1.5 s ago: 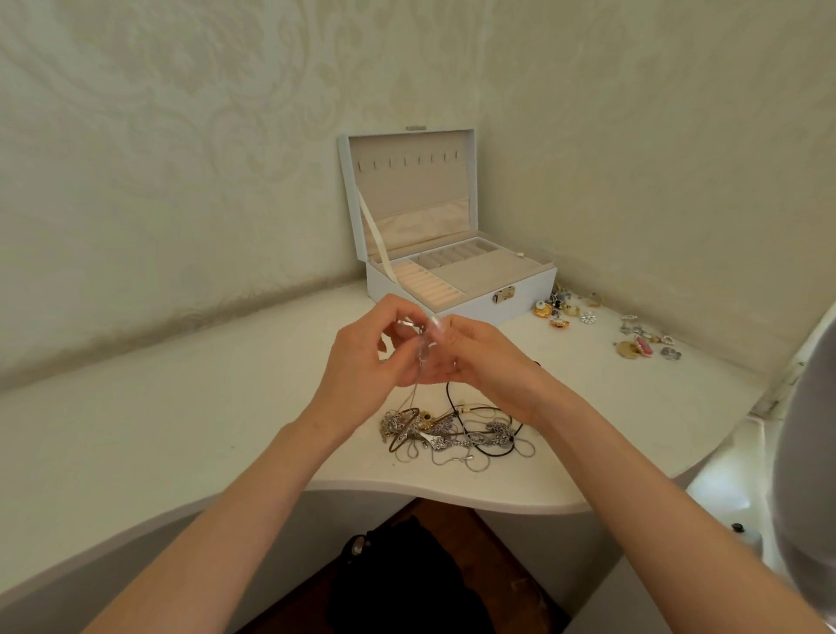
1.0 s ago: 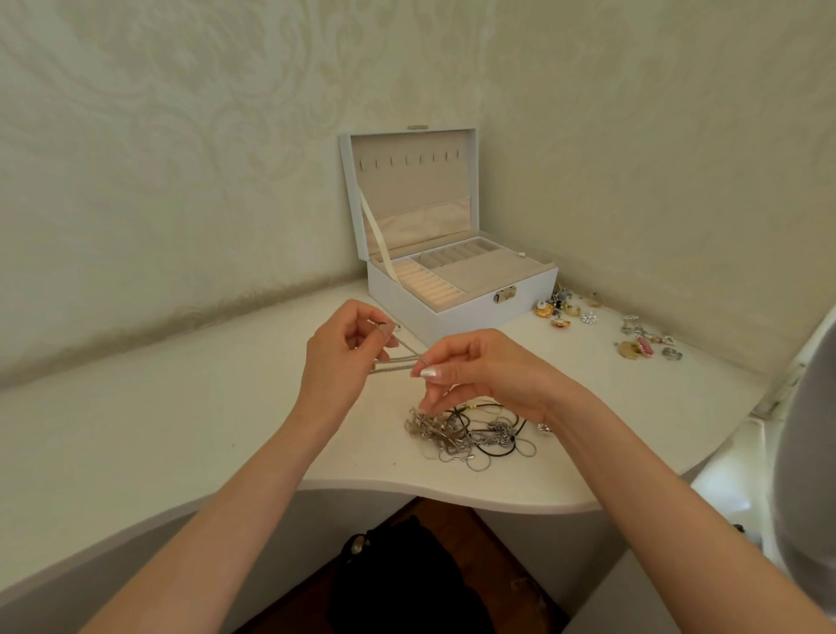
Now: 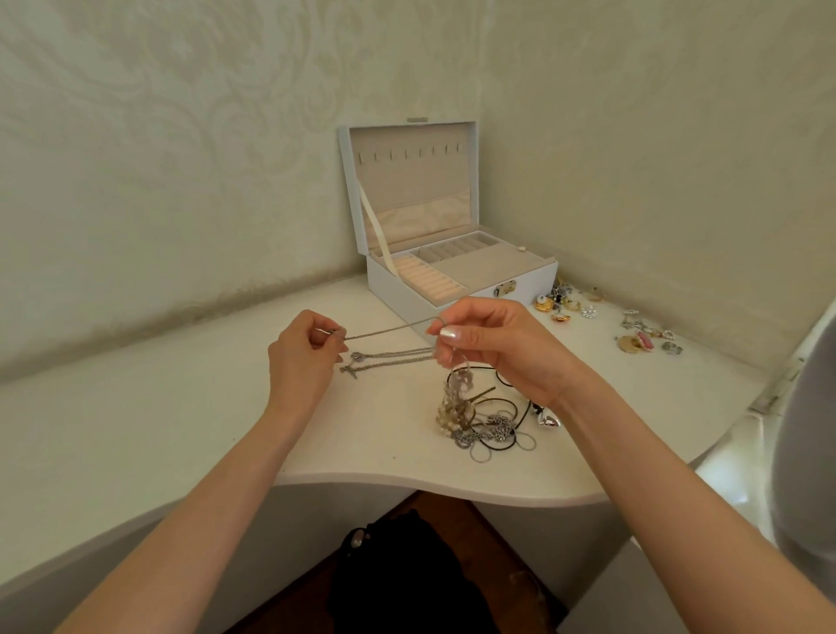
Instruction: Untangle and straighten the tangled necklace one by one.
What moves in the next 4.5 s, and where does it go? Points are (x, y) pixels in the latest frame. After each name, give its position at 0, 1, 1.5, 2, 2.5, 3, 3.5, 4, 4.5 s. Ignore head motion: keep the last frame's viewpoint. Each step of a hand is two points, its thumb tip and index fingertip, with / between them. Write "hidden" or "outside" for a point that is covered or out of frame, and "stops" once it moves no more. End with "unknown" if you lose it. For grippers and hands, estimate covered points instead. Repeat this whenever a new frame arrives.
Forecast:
thin silver necklace with bow pendant: (392, 328) (408, 301) (409, 318) (407, 338) (407, 366) (408, 370) (336, 390) stops
tangled bunch of necklaces: (481, 418) (469, 422) (469, 422) (469, 422) (469, 422) (469, 422) (466, 424) (465, 428) (474, 421)
left hand: (336, 334)/(340, 332) (309, 335)/(320, 327) (304, 329)/(310, 330) (308, 346)/(312, 347) (314, 383)/(310, 383) (316, 373)/(316, 376) (424, 412)/(415, 406) (433, 438)/(426, 408) (456, 443)/(437, 387)
right hand: (443, 335)/(431, 332) (483, 269)/(480, 284) (502, 304)/(506, 307) (506, 331)/(511, 334) (501, 353)/(505, 349) (504, 350)/(506, 347) (441, 411)/(433, 404) (441, 440)/(440, 425) (470, 395)/(473, 385)

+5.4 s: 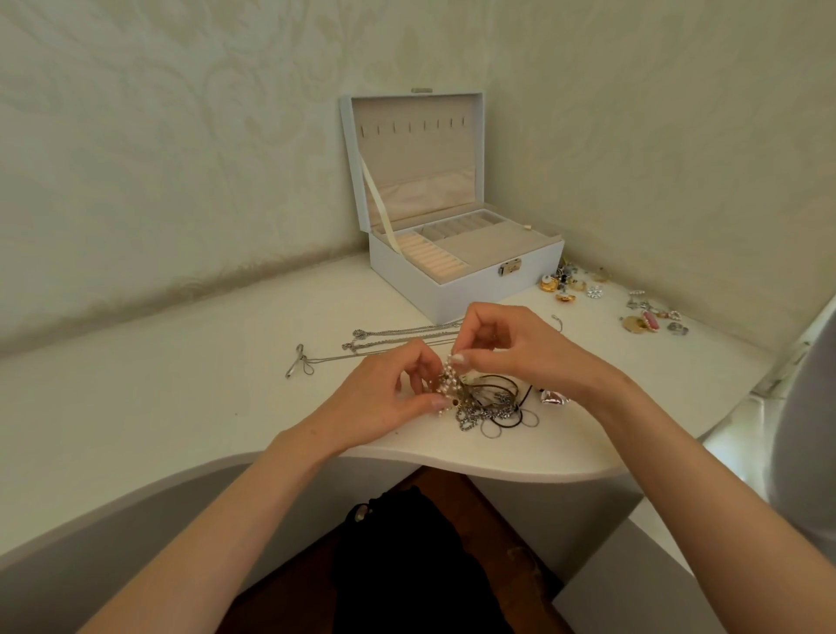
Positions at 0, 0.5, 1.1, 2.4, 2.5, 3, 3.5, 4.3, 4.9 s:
left hand: (453, 401)/(445, 380) (441, 363)/(445, 376) (427, 347)/(437, 362) (455, 346)/(448, 341) (452, 339)/(446, 335) (451, 347)/(451, 337) (459, 351)/(461, 354) (464, 341)/(455, 328) (451, 336)/(451, 329)
right hand: (454, 363)/(461, 357) (455, 344)/(459, 336) (454, 405)/(444, 388) (464, 350)/(464, 329) (467, 360)/(456, 333) (469, 334)/(474, 324) (470, 325)/(473, 305) (466, 322)/(467, 305) (467, 362)/(458, 336)

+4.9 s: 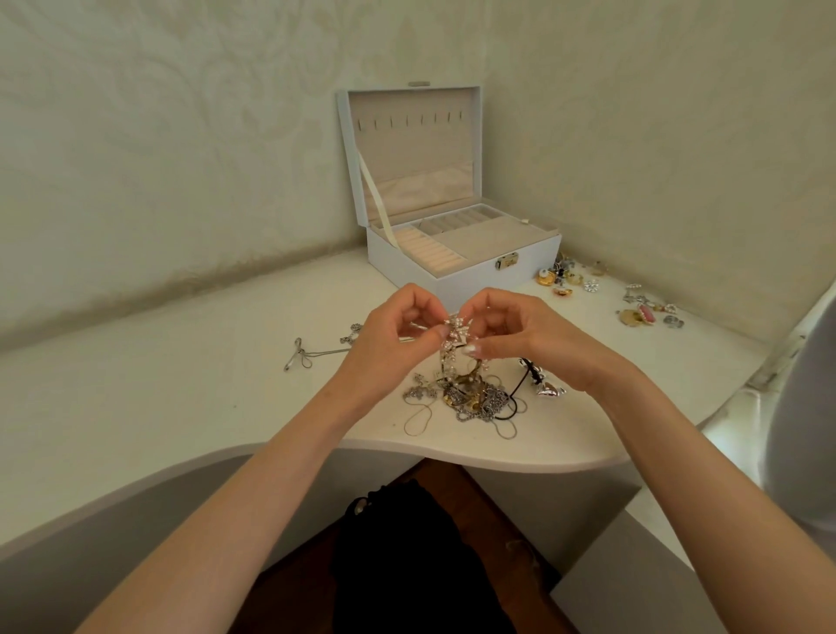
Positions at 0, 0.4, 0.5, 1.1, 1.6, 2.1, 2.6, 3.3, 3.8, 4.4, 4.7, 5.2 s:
left hand: (447, 329)/(447, 322) (443, 340)/(448, 326) (459, 351)/(460, 333) (454, 358)/(449, 351) (444, 332)/(446, 345) (459, 348)/(459, 350) (429, 328)/(432, 343) (438, 333)/(442, 337) (436, 333)/(435, 342) (435, 341)/(432, 344) (445, 355)/(453, 342) (468, 365)/(452, 362)
right hand: (463, 355)/(455, 330) (462, 335)/(468, 328) (459, 327)/(467, 323) (462, 313)/(473, 312) (465, 305)/(476, 309) (460, 308)/(471, 310) (463, 319)/(465, 317) (444, 349)/(455, 336) (461, 360)/(461, 352) (464, 363)/(455, 336) (478, 363)/(467, 335) (460, 353)/(463, 346)

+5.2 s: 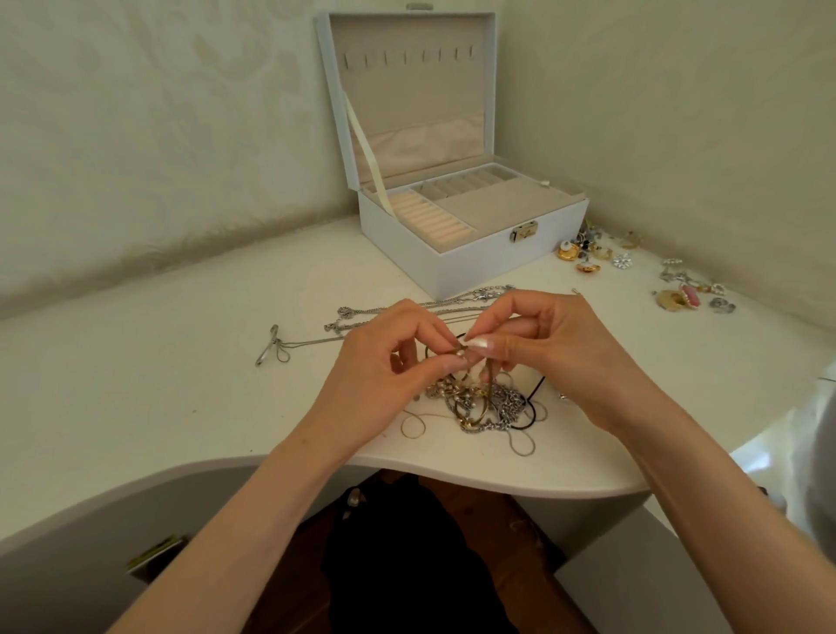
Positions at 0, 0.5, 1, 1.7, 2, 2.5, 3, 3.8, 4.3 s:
left hand: (477, 365)/(457, 359) (440, 345)/(432, 344) (436, 341)/(432, 343) (449, 353)/(444, 344) (454, 356)/(442, 348) (457, 346)/(458, 340) (450, 353)/(458, 355) (454, 354)/(460, 360) (442, 353)/(448, 360)
right hand: (467, 349)/(470, 339) (450, 363)/(456, 359) (462, 362)/(471, 359) (459, 344)/(470, 343) (461, 334)/(473, 333) (481, 335)/(485, 337) (482, 337)/(489, 339) (467, 344)/(466, 345) (492, 354)/(467, 311)

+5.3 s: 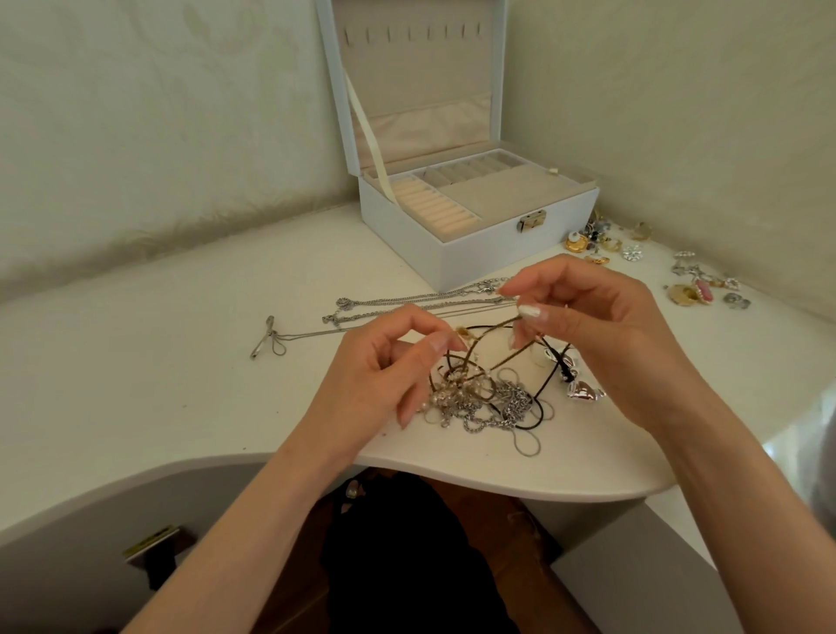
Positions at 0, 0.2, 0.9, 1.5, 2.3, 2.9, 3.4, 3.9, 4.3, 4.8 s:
left hand: (449, 334)/(461, 351) (457, 335)/(464, 344) (459, 344)/(458, 341) (452, 339)/(450, 333) (462, 353)/(448, 350) (458, 351)/(462, 350) (455, 344)/(485, 342) (450, 314)/(467, 336) (444, 318)/(459, 334) (439, 320)/(446, 331)
right hand: (515, 316)/(501, 295) (466, 353)/(463, 330) (457, 341)/(448, 350) (462, 351)/(472, 341) (467, 324)/(472, 337) (477, 297)/(493, 330) (470, 298)/(474, 327) (456, 311)/(480, 309) (436, 350)/(444, 347) (477, 335)/(493, 340)

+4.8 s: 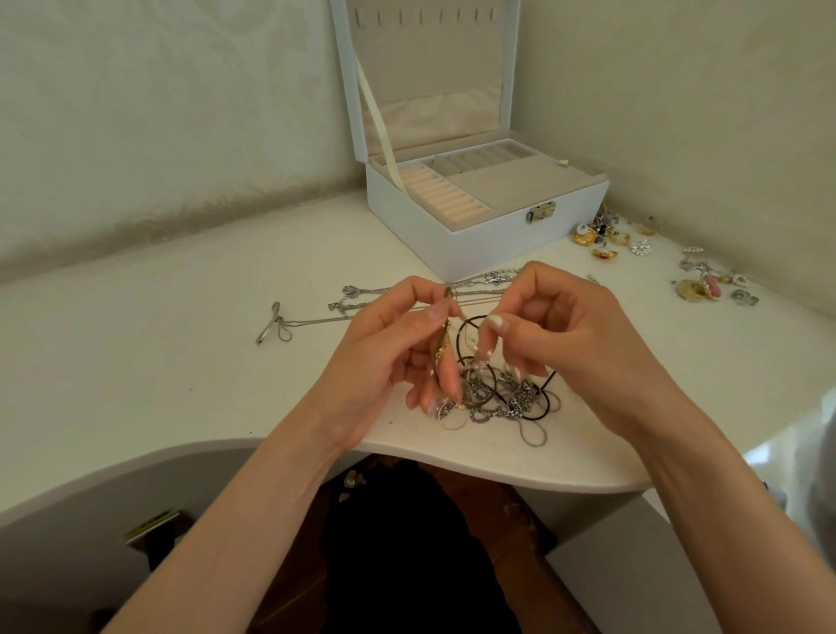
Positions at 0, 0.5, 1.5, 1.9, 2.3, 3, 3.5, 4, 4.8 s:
left hand: (449, 309)/(456, 320) (448, 305)/(456, 315) (460, 322)/(453, 322) (466, 339)/(461, 316) (471, 340)/(463, 301) (470, 348)/(479, 329) (469, 341)/(474, 332) (467, 340)/(460, 336) (480, 342)/(460, 336)
right hand: (486, 325)/(503, 330) (460, 346)/(475, 345) (472, 319)/(485, 316) (475, 312)/(489, 309) (496, 301)/(494, 294) (474, 342)/(489, 334) (490, 334)/(493, 326) (465, 345)/(472, 336) (484, 332)/(486, 324)

